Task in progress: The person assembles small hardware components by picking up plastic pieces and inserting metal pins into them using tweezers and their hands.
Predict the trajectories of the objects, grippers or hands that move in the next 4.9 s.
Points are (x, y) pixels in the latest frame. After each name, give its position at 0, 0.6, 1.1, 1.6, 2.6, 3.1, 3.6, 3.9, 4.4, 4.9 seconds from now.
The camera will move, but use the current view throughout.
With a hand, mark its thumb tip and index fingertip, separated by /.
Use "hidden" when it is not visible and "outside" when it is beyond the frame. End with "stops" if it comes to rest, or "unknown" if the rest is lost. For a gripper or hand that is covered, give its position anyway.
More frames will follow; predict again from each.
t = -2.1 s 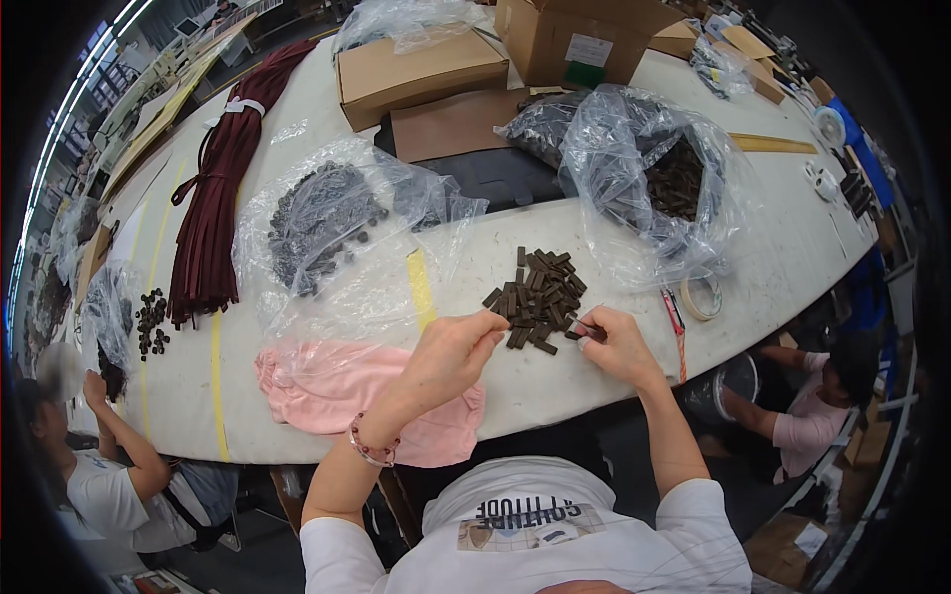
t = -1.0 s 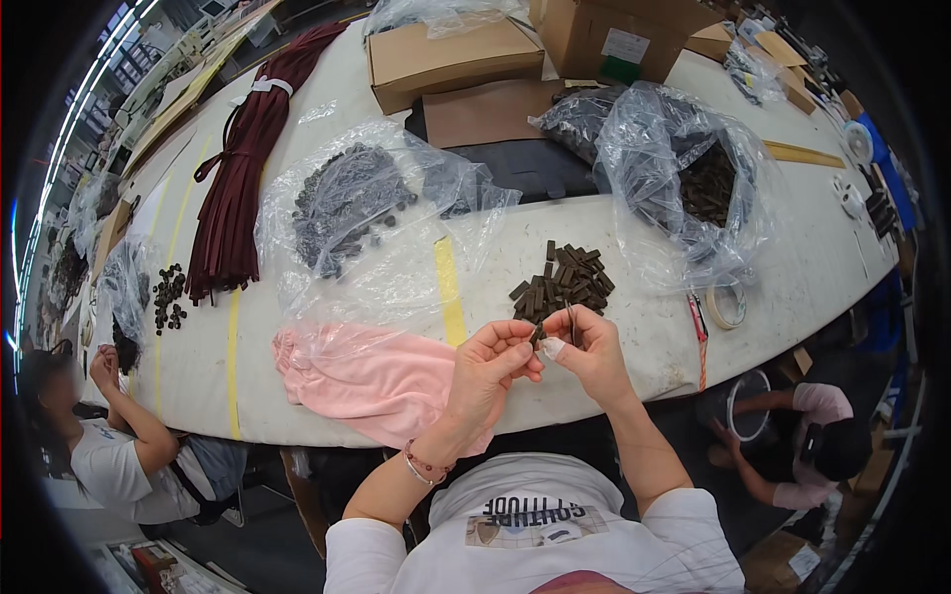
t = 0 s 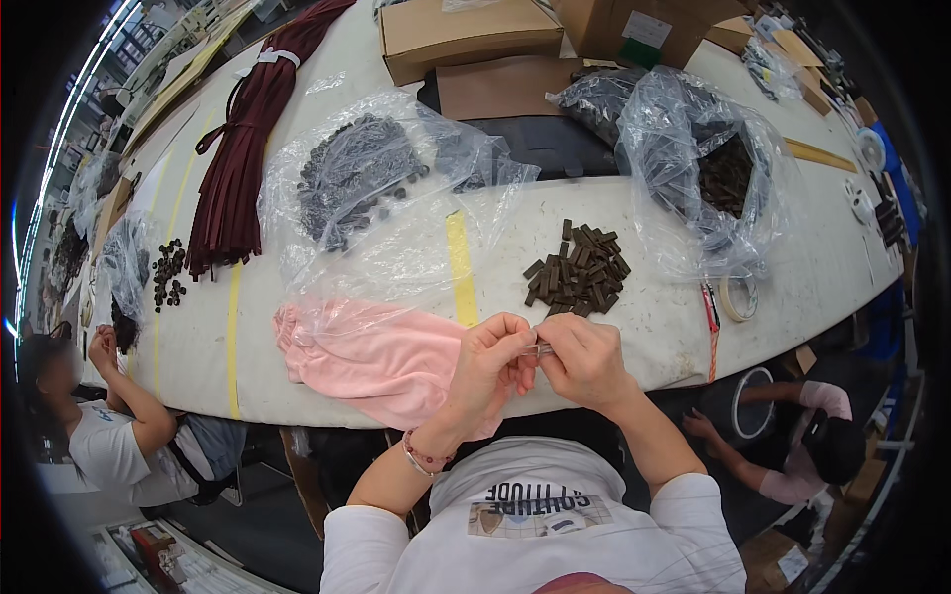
metal tweezers: (545, 349) (555, 340) (551, 327) (560, 324) (525, 322) (562, 334) (583, 318) (576, 319) (578, 336) (574, 331)
small dark brown piece: (535, 343) (536, 342) (536, 349) (528, 350) (508, 326) (543, 297) (569, 307) (566, 309) (566, 326) (565, 323)
left hand: (526, 332)/(527, 339) (531, 347)/(530, 347) (529, 359)/(527, 353) (522, 355)/(516, 349) (506, 330)/(507, 321) (535, 295)/(548, 291) (558, 305)/(573, 300) (556, 309)/(574, 302) (558, 324)/(574, 324) (558, 321)/(574, 321)
right hand: (545, 345)/(543, 334) (550, 347)/(548, 337) (549, 355)/(529, 336) (543, 354)/(541, 344) (522, 332)/(526, 324) (569, 344)/(549, 354) (594, 328)/(584, 329) (585, 329)/(577, 330) (586, 341)/(586, 346) (581, 334)/(585, 341)

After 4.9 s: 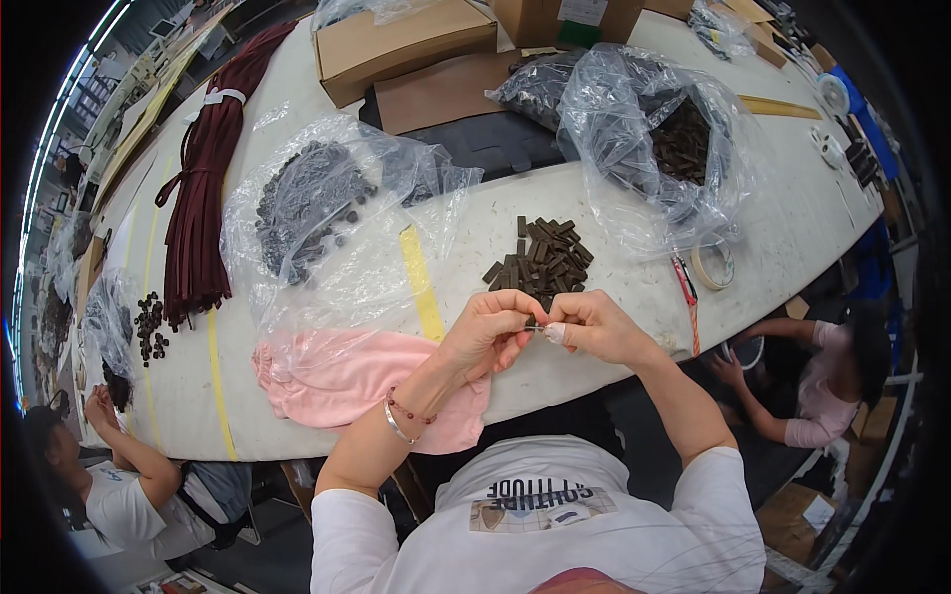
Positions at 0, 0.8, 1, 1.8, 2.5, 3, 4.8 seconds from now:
metal tweezers: (541, 328) (483, 277) (480, 288) (460, 276) (478, 298) (476, 342) (799, 424)
small dark brown piece: (530, 322) (465, 269) (468, 284) (442, 268) (464, 306) (466, 346) hidden
left hand: (523, 321)/(539, 318) (467, 273)/(463, 261) (451, 278)/(453, 271) (429, 276)/(437, 265) (458, 319)/(460, 309) (468, 346)/(471, 342) unknown
right hand: (548, 331)/(554, 336) (490, 277)/(494, 280) (486, 290)/(493, 291) (472, 276)/(480, 279) (477, 310)/(474, 305) (490, 348)/(499, 343) (831, 414)/(841, 432)

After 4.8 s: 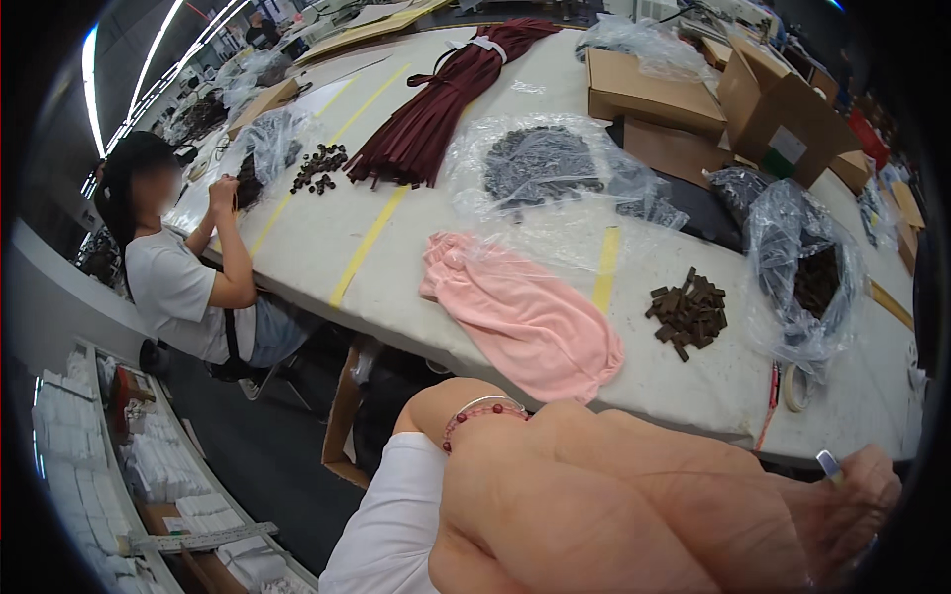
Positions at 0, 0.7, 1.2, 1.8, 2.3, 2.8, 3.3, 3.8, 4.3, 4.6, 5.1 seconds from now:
metal tweezers: (831, 468) hidden hidden (877, 401) (786, 336) (723, 302) (670, 347) (655, 352) (664, 348) (660, 355) (755, 441)
small dark brown piece: hidden hidden hidden hidden hidden (710, 306) (637, 349) (633, 356) (638, 357) (636, 364) hidden

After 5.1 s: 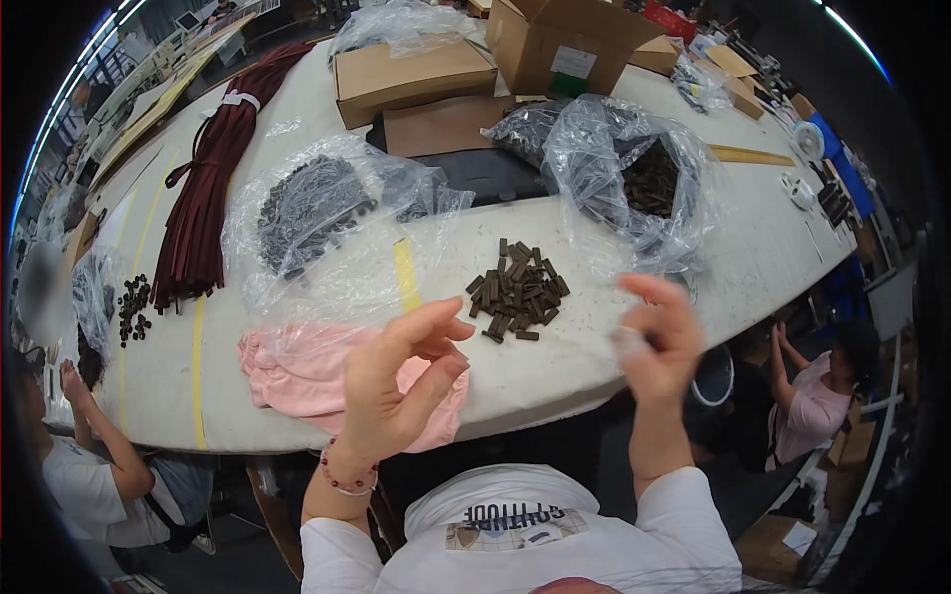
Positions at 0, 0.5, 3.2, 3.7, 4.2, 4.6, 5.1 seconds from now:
metal tweezers: (668, 404) (822, 453) hidden hidden (898, 438) (777, 537) (632, 398)
left hand: (465, 364)/(457, 306) (582, 472)/(574, 418) unknown

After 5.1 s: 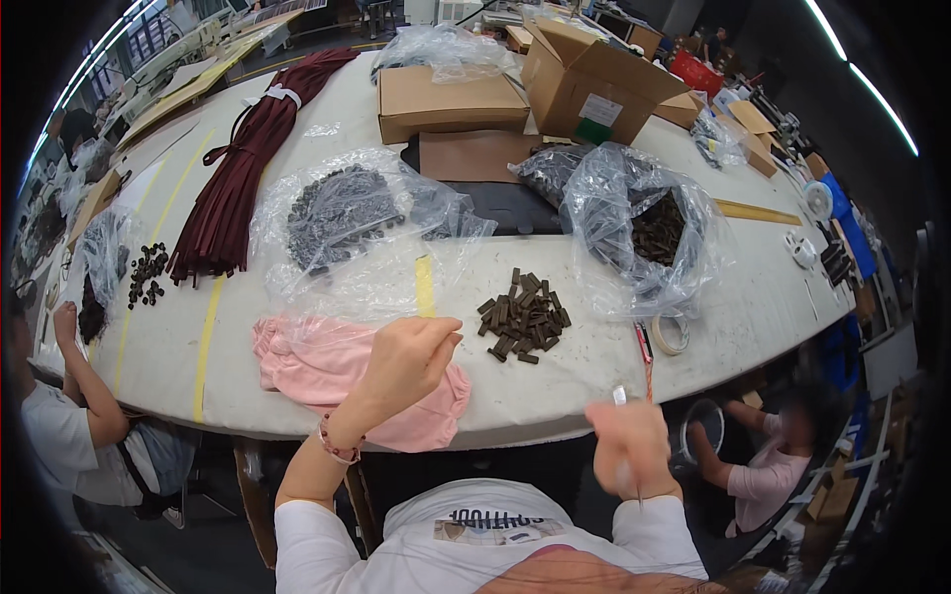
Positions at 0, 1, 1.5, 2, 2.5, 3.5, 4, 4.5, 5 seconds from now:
metal tweezers: (624, 416) (555, 277) (566, 315) (727, 540) (598, 367) (607, 379) (585, 381) (563, 382) (574, 367)
small dark brown piece: hidden (525, 299) (538, 314) (554, 332) (574, 355) (586, 366) (564, 367) (542, 367) (554, 354)
left hand: (460, 325)/(466, 322) (512, 296)/(521, 287) (515, 304)/(516, 310) (515, 301)/(514, 308) (568, 351)/(569, 341) unknown
right hand: (611, 421)/(609, 415) (534, 299)/(536, 298) (567, 310)/(555, 319) (777, 575)/(778, 569) (580, 365)/(573, 349) (595, 373)/(592, 363) (571, 376)/(572, 360) (550, 380)/(549, 363) (560, 366)/(560, 356)

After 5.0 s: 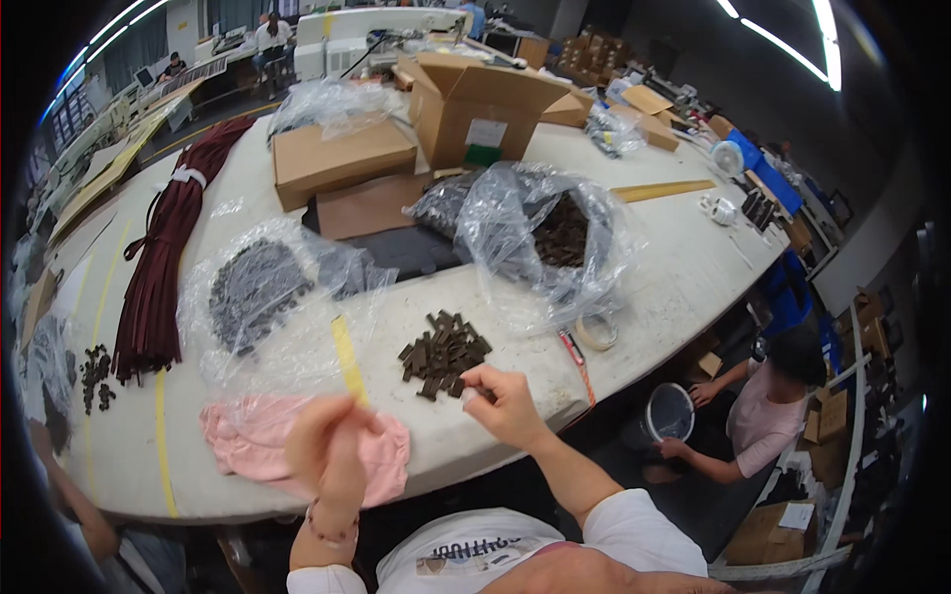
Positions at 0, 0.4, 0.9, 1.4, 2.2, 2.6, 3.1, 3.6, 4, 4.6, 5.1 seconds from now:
metal tweezers: (483, 392) (453, 400) (433, 420) (445, 407) (439, 409) (453, 373) (451, 385) (436, 373) (431, 391) (421, 394) (414, 398)
small dark brown piece: (459, 386) (428, 397) (425, 418) (426, 414) (427, 419) (427, 391) (423, 401) (408, 383) (403, 396) stops
left hand: (348, 418)/(352, 401) (421, 403)/(423, 400) (415, 410)/(418, 419) (423, 421)/(421, 420) (420, 429)/(417, 424) (419, 399)/(415, 397) (418, 408)/(413, 403) (403, 393)/(399, 389) (403, 401)/(398, 396) (399, 393)/(411, 387) (395, 399)/(405, 393)
right hand: (469, 396)/(466, 387) (445, 405)/(439, 401) (438, 419)/(433, 408) (433, 413)/(434, 408) (437, 422)/(424, 416) (437, 389)/(433, 383) (434, 403)/(434, 398) (421, 384)/(419, 383) (421, 397)/(421, 398) (424, 398)/(426, 407) (423, 405)/(424, 412)

